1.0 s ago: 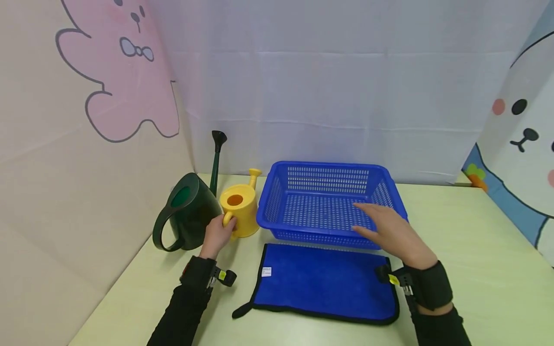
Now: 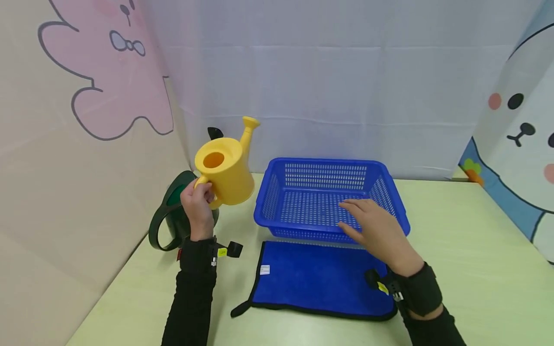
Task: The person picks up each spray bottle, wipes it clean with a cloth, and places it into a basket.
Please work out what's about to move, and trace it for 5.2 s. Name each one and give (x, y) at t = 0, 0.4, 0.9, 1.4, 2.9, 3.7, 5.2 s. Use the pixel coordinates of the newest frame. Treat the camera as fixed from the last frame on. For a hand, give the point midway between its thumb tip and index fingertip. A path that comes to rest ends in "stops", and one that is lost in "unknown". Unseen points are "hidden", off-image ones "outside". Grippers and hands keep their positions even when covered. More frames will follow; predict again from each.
yellow watering can: (228, 173) (268, 182) (281, 192) (271, 190) (295, 179) stops
blue cloth with black trim: (322, 280) (322, 280) (317, 278) (310, 272) (310, 207) stops
left hand: (208, 188) (240, 190) (252, 195) (243, 194) (273, 192) (274, 194) (272, 198)
right hand: (338, 217) (315, 255) (331, 277) (328, 265) (320, 193) (292, 208) (296, 209)

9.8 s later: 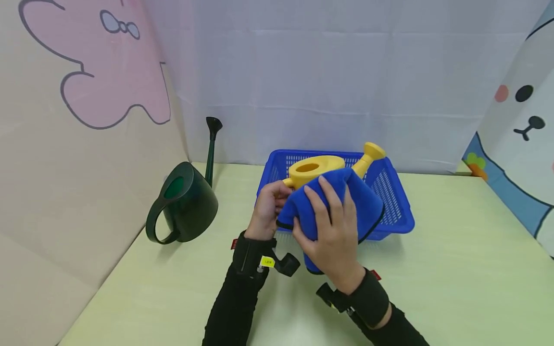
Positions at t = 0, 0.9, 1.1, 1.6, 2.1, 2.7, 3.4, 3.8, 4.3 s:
left hand: (286, 194) (285, 193) (289, 195) (282, 193) (278, 194) (282, 195) (273, 193) (281, 190) (271, 191)
right hand: (302, 205) (315, 196) (301, 205) (313, 197) (323, 191) (295, 209) (321, 192) (293, 207) (311, 196)

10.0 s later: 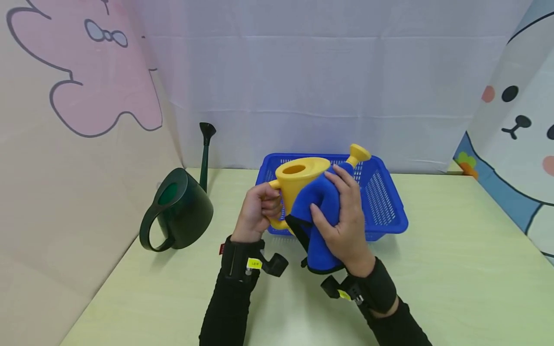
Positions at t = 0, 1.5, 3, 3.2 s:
right hand: (319, 190) (318, 194) (305, 202) (292, 210)

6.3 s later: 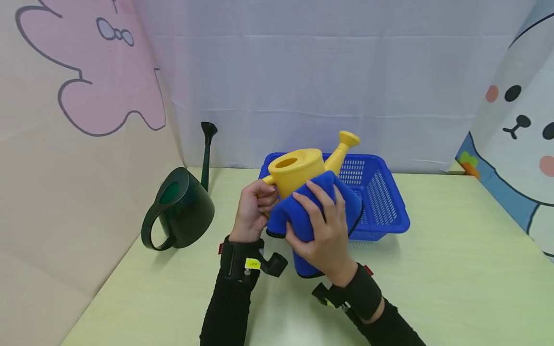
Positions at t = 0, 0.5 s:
right hand: (292, 211) (317, 196)

